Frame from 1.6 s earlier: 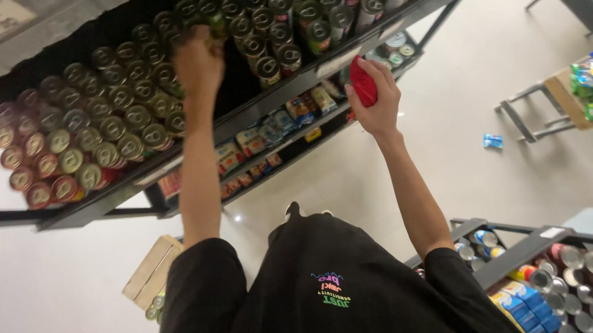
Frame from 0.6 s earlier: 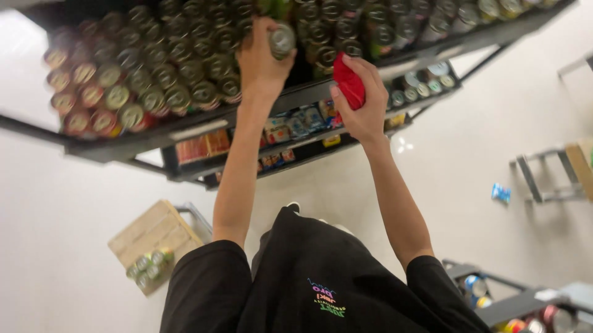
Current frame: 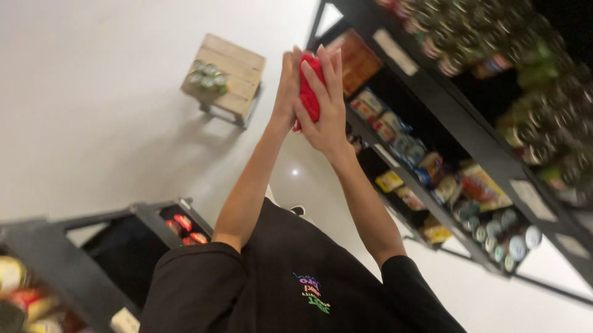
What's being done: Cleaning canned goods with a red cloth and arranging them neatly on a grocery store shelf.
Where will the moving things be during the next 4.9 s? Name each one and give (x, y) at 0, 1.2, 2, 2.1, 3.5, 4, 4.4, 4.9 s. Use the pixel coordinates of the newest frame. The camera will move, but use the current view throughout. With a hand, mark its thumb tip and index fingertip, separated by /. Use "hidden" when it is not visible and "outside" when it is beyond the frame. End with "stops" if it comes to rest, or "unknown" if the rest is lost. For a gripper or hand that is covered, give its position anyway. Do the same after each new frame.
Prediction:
red cloth: (310, 86) (244, 72) (313, 72) (306, 83) (246, 25) (242, 13) (238, 32) (245, 71)
green-labeled pull-tab can: hidden hidden (280, 89) (274, 82) (214, 5) (217, 17) (225, 27) (231, 59)
left hand: (295, 54)/(310, 62) (226, 58)/(236, 63) (299, 68)/(309, 88) (303, 59)/(315, 76) (240, 22)/(250, 28) (251, 58)/(240, 34) (248, 56)/(241, 35) (246, 83)/(240, 67)
right hand: (292, 98)/(304, 66) (234, 62)/(240, 51) (309, 63)/(320, 52) (296, 78)/(310, 69) (245, 14)/(251, 6) (234, 12)/outside (233, 39)/(231, 22) (240, 75)/(240, 66)

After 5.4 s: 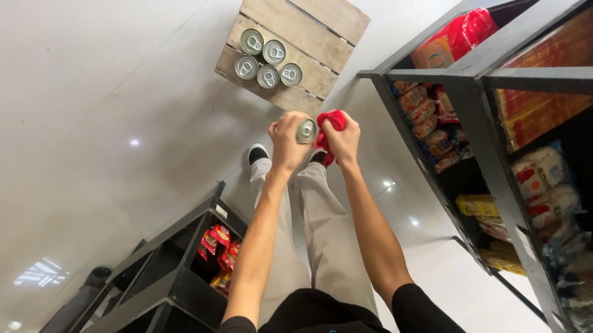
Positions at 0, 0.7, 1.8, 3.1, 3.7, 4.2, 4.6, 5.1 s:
red cloth: (330, 128) (314, 138) (332, 157) outside outside outside outside outside
green-labeled pull-tab can: (306, 131) (284, 124) (297, 98) (312, 104) stops
left hand: (314, 142)/(311, 118) (273, 106)/(272, 118) (307, 111)/(288, 90) outside outside outside outside outside
right hand: (328, 123)/(327, 121) (306, 135)/(306, 126) (330, 150)/(331, 141) outside outside outside outside outside

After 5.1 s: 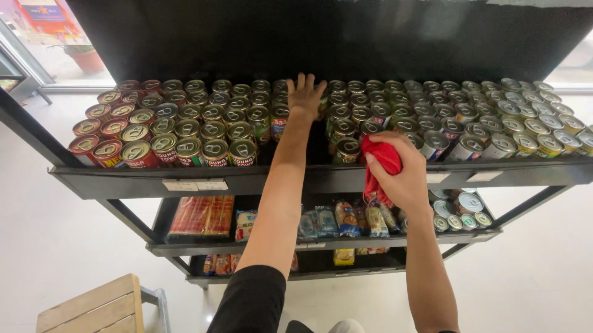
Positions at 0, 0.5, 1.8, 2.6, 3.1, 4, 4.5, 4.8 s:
red cloth: (381, 162) (378, 166) outside outside outside outside outside outside
green-labeled pull-tab can: hidden hidden outside outside (110, 324) (124, 320) outside outside
green-labeled pull-tab can: (322, 105) (322, 108) outside outside outside outside outside outside
left hand: (308, 111)/(322, 85) (320, 121)/(326, 87) outside outside (115, 321)/(115, 325) (124, 332)/(131, 314) outside/(82, 325) (38, 332)/(61, 326)
right hand: (368, 156)/(370, 140) (365, 162)/(366, 143) outside (121, 321)/(115, 322) outside outside/(152, 328) outside outside

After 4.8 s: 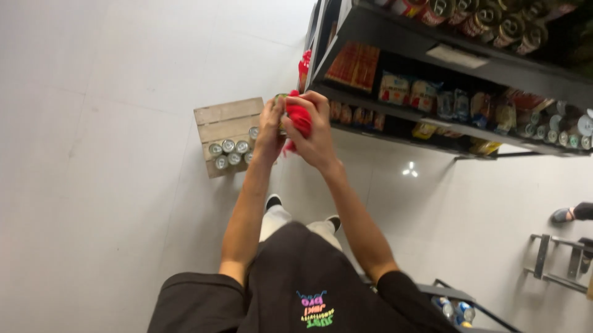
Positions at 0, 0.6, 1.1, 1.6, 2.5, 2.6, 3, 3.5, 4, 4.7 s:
red cloth: (297, 118) (342, 91) (356, 128) (358, 130) (358, 121) (347, 133) (382, 147) (476, 211) (498, 206) (524, 202)
green-labeled pull-tab can: (282, 106) (316, 140) (334, 147) (336, 149) (329, 145) (319, 109) (379, 140) (465, 184) (444, 206) (453, 194)
left hand: (278, 99)/(284, 100) (312, 127)/(323, 128) (332, 112)/(343, 128) (336, 115)/(346, 120) (324, 99)/(336, 114) (325, 98)/(329, 109) (367, 109)/(367, 137) (469, 168)/(461, 187) (483, 168)/(474, 189) (480, 186)/(476, 171)
right hand: (284, 120)/(291, 99) (333, 79)/(342, 81) (342, 119)/(354, 117) (344, 119)/(355, 120) (350, 103)/(355, 111) (334, 118)/(346, 123) (369, 134)/(386, 133) (473, 194)/(486, 202) (501, 190)/(508, 198) (522, 185)/(528, 186)

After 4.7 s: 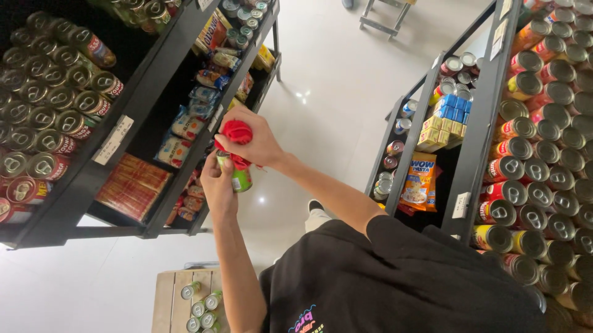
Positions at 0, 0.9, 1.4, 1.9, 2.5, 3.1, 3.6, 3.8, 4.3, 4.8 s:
red cloth: (236, 137) (249, 153) (250, 158) (250, 162) (257, 164) (295, 142) (273, 158) (240, 161) (208, 172) (206, 198)
green-labeled pull-tab can: (237, 174) (238, 181) (237, 183) (241, 189) (240, 186) (280, 164) (262, 183) (242, 195) (210, 204) (203, 219)
left hand: (226, 159)/(224, 148) (227, 163)/(236, 155) (231, 165)/(234, 156) (232, 170)/(238, 164) (234, 172)/(238, 163) (274, 146)/(280, 139) (254, 165)/(262, 161) (231, 179)/(237, 173) (201, 189)/(198, 178) (190, 209)/(196, 195)
right hand: (218, 140)/(222, 133) (243, 164)/(237, 156) (247, 170)/(244, 163) (250, 177)/(248, 168) (257, 175)/(252, 169) (288, 156)/(282, 145) (266, 171)/(265, 163) (239, 175)/(236, 163) (205, 186)/(203, 177) (203, 212)/(206, 205)

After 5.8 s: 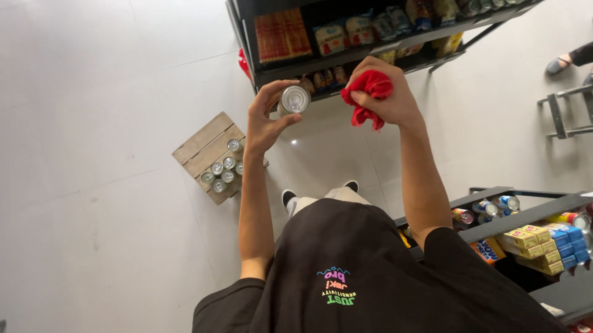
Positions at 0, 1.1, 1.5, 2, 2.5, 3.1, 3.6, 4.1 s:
red cloth: (369, 93) (291, 119) (368, 112) (456, 153) (417, 139) (249, 149) (198, 155) (245, 174)
green-labeled pull-tab can: (294, 100) (260, 101) (331, 97) (419, 122) (382, 113) (222, 154) (136, 190) (186, 163)
left hand: (304, 122)/(288, 83) (254, 97)/(251, 99) (326, 88)/(319, 92) (423, 109)/(406, 111) (383, 97)/(371, 102) (215, 147)/(211, 154) (150, 184)/(106, 188) (194, 154)/(178, 151)
right hand: (357, 98)/(352, 92) (281, 124)/(282, 105) (356, 111)/(362, 100) (444, 146)/(454, 138) (405, 137)/(412, 127) (240, 156)/(235, 149) (185, 159)/(189, 155) (232, 175)/(237, 171)

